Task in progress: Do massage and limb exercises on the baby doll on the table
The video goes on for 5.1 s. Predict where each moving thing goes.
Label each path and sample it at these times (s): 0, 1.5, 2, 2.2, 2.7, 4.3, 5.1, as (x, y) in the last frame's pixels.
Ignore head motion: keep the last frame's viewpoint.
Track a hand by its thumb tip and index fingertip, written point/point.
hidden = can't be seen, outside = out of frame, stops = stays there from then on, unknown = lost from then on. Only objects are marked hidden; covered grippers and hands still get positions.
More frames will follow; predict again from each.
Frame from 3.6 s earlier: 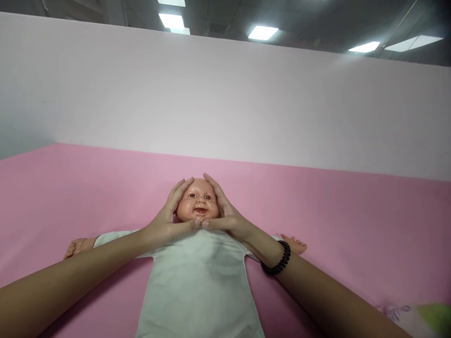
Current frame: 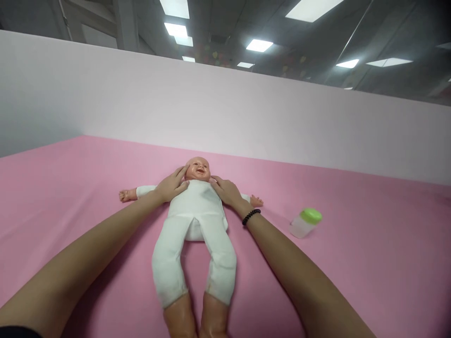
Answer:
small bottle with green cap: (306, 223) (306, 223) (282, 222) (270, 222) (236, 222) (276, 223) (276, 223)
left hand: (190, 181)/(189, 164) (140, 198)/(135, 191) (138, 198)/(139, 185) (137, 184)/(140, 173) (187, 174)/(213, 187) (185, 171)/(211, 170) (195, 208)/(196, 194)
right hand: (210, 179)/(210, 178) (250, 192)/(268, 200) (287, 200)/(304, 191) (273, 199)/(274, 196) (229, 172)/(224, 185) (181, 192)/(180, 166) (193, 198)/(202, 185)

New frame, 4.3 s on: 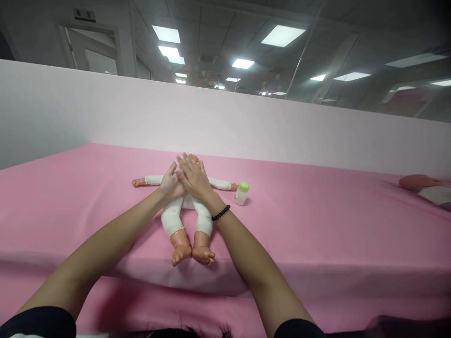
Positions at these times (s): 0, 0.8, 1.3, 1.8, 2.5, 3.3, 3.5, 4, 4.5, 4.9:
left hand: (180, 159)/(198, 159) (188, 187)/(189, 180) (188, 187)/(192, 183) (181, 183)/(184, 182) (181, 182)/(181, 177) (183, 183)/(182, 177) (186, 184)/(189, 181) (183, 183)/(182, 178) (186, 186)/(191, 181) (184, 183)/(185, 181)
right hand: (178, 171)/(177, 157) (187, 181)/(194, 175) (189, 182)/(185, 178) (192, 182)/(193, 179) (192, 181)/(197, 180) (192, 181)/(199, 183) (191, 181)/(189, 184) (190, 181)/(199, 178) (189, 181)/(185, 178) (190, 181)/(196, 177)

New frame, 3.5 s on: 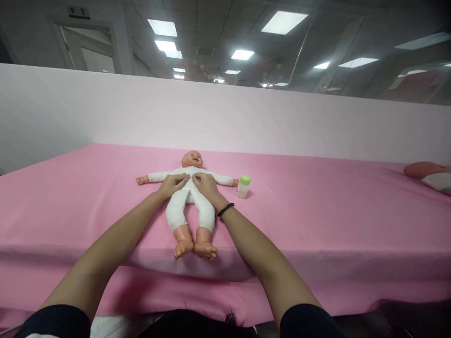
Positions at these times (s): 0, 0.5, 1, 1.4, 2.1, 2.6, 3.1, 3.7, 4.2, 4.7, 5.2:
left hand: (188, 179)/(191, 176) (185, 178)/(185, 174) (188, 181)/(193, 176) (187, 178)/(187, 176) (188, 180)/(188, 173) (183, 177)/(183, 185) (186, 180)/(189, 172) (159, 180)/(158, 171) (152, 174)/(147, 168) unknown
right hand: (193, 176)/(191, 179) (192, 176)/(200, 173) (191, 176)/(187, 173) (192, 176)/(198, 172) (190, 177)/(194, 169) (194, 177)/(195, 182) (193, 177)/(194, 169) (215, 178)/(220, 180) (231, 177)/(230, 169) (233, 172)/(244, 164) (225, 164)/(228, 160)

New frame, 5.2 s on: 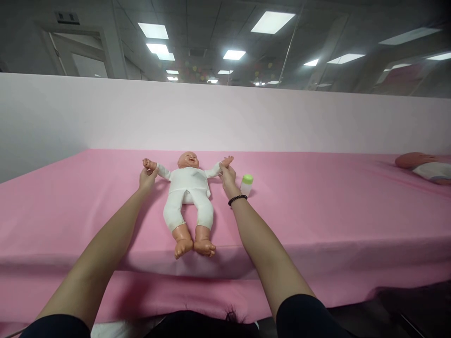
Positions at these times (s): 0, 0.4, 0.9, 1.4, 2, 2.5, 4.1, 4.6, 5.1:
left hand: (159, 168)/(156, 167) (176, 181)/(179, 172) (157, 167)/(151, 163) (158, 168)/(153, 165) (170, 173)/(168, 165) (156, 169)/(150, 165) (175, 180)/(178, 172) (163, 170)/(156, 164) (159, 171)/(153, 166)
right hand: (220, 163)/(223, 159) (198, 181)/(193, 173) (218, 163)/(221, 160) (221, 167)/(226, 162) (207, 173)/(206, 160) (222, 168)/(229, 164) (205, 179)/(201, 169) (213, 169)/(214, 162) (216, 169)/(220, 163)

